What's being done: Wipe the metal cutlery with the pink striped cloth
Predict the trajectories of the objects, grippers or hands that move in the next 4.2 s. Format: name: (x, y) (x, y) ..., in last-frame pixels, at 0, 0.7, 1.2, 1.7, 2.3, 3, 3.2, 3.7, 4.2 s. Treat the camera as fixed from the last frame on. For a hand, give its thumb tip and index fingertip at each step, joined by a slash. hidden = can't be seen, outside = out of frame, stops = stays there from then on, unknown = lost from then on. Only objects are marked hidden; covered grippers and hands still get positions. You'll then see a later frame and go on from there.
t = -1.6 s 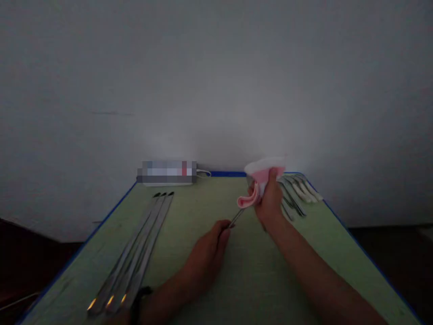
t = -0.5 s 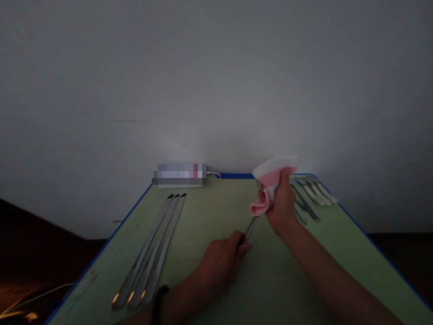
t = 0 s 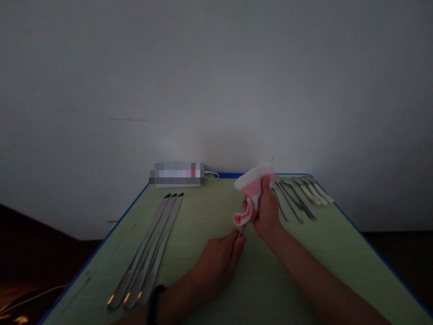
pink and white striped cloth: (252, 189) (285, 177) (251, 191) (257, 187) (280, 177) (280, 175) (295, 172) (264, 184) (242, 196)
metal table knife: (247, 221) (259, 214) (249, 213) (250, 215) (260, 211) (261, 211) (265, 211) (253, 213) (243, 206)
left hand: (242, 238)/(243, 246) (242, 241)/(241, 250) (242, 240)/(243, 239) (240, 237)/(241, 251) (242, 239)/(239, 257) (243, 240)/(239, 260) (242, 240)/(238, 260) (239, 232)/(238, 253) (239, 230)/(234, 252)
right hand: (268, 175)/(257, 188) (300, 164)/(285, 173) (270, 177)/(252, 191) (272, 172)/(260, 184) (294, 166)/(280, 176) (294, 164)/(282, 174) (308, 162)/(296, 171) (277, 173)/(262, 184) (252, 179)/(241, 196)

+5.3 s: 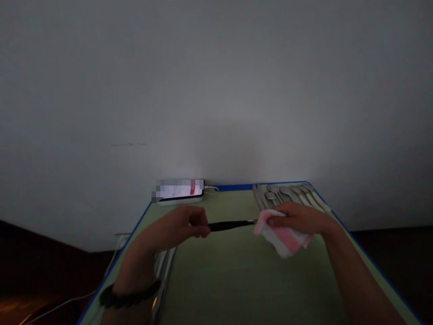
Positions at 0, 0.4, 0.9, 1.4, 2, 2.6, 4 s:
pink and white striped cloth: (282, 234) (274, 230) (255, 248) (283, 239) (272, 241) (271, 249) (284, 244)
metal table knife: (240, 223) (242, 227) (240, 229) (246, 222) (244, 229) (246, 231) (234, 222)
left hand: (209, 227)/(205, 230) (223, 233)/(216, 244) (227, 228)/(223, 238) (226, 223)/(230, 226) (232, 229)/(224, 237) (239, 229)/(234, 242) (214, 223)/(216, 222)
right hand: (267, 224)/(271, 232) (264, 222)/(272, 228) (248, 234)/(257, 241) (270, 227)/(276, 231) (261, 237)/(268, 234) (260, 235)/(268, 241) (268, 230)/(279, 240)

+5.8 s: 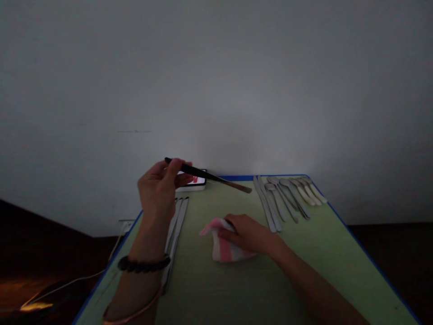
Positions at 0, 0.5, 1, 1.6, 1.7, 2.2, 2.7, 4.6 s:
pink and white striped cloth: (226, 243) (233, 238) (233, 238) (233, 238) (233, 238) (233, 238) (233, 238) (230, 222)
metal table knife: (208, 176) (216, 180) (235, 185) (264, 200) (264, 199) (266, 202) (264, 216) (264, 216)
left hand: (180, 160)/(182, 164) (195, 163)/(197, 167) (234, 180)/(230, 177) (257, 185)/(255, 186) (257, 187)/(255, 187) (256, 190)/(255, 182) (263, 199)/(262, 187) (181, 224)/(185, 216)
right hand: (219, 234)/(224, 232) (246, 195)/(247, 191) (250, 202)/(249, 210) (271, 207)/(272, 211) (271, 210)/(271, 215) (271, 209)/(271, 211) (277, 205)/(274, 205) (241, 221)/(240, 207)

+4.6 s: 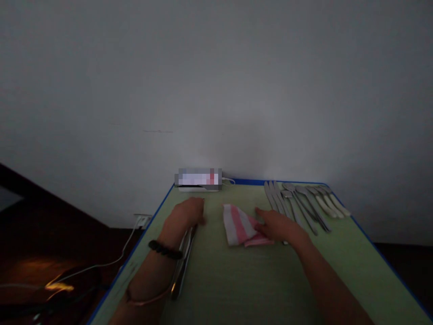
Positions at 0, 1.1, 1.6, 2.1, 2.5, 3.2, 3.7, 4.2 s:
pink and white striped cloth: (244, 227) (235, 223) (270, 197) (282, 191) (267, 177) (279, 180) (287, 188) (270, 188)
metal table knife: (187, 249) (205, 247) (226, 233) (233, 210) (236, 199) (255, 193) (251, 192) (260, 210)
left hand: (197, 224)/(200, 217) (209, 243)/(210, 237) (231, 224)/(231, 229) (242, 195)/(237, 203) (244, 189)/(242, 192) (257, 195)/(267, 187) (257, 192)/(253, 187) (273, 214)/(264, 220)
right hand: (257, 226)/(255, 212) (245, 239)/(238, 224) (284, 195)/(275, 198) (293, 180)/(284, 183) (292, 170)/(280, 170) (300, 173)/(291, 167) (301, 173)/(293, 171) (283, 180)/(277, 180)

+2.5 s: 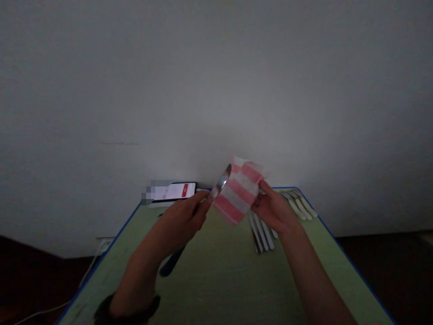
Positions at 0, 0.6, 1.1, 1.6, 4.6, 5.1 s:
pink and white striped cloth: (239, 189) (248, 192) (256, 199) (243, 199) (253, 196) (256, 190)
metal table knife: (200, 217) (219, 209) (216, 208) (228, 225) (244, 220) (250, 218)
left hand: (210, 204)/(210, 207) (224, 210)/(235, 201) (225, 206)/(222, 200) (242, 227)/(235, 234) (248, 221)/(246, 235) (247, 232)/(241, 245)
right hand: (259, 181)/(250, 181) (266, 184)/(257, 179) (267, 184)/(259, 182) (253, 190)/(247, 191) (257, 192)/(250, 204) (268, 187)/(255, 199)

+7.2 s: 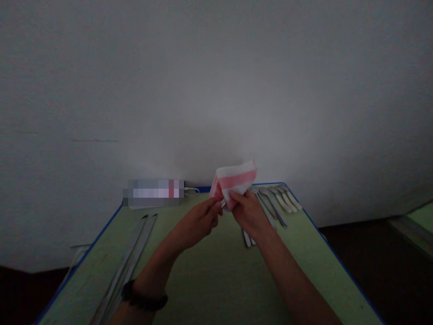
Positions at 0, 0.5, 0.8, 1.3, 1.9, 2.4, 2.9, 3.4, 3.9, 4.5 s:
pink and white striped cloth: (233, 182) (245, 185) (242, 184) (235, 187) (222, 195) (213, 210) (211, 230) (213, 239) (216, 233) (211, 236)
metal table knife: (225, 201) (233, 210) (229, 204) (207, 187) (201, 182) (200, 193) (204, 194) (206, 203) (204, 204) (202, 205)
left hand: (224, 205)/(223, 216) (227, 214)/(226, 225) (225, 208)/(223, 220) (215, 194)/(210, 201) (207, 194)/(204, 196) (204, 203)/(205, 202) (203, 207)/(201, 214) (207, 211)/(205, 219) unknown
right hand: (234, 189)/(236, 188) (257, 181)/(247, 183) (257, 184)/(248, 180) (248, 186)/(241, 183) (235, 188)/(226, 189) (222, 216)/(222, 203) (232, 236)/(224, 237) (222, 247)/(228, 246) (226, 238)/(227, 235) (224, 241)/(221, 239)

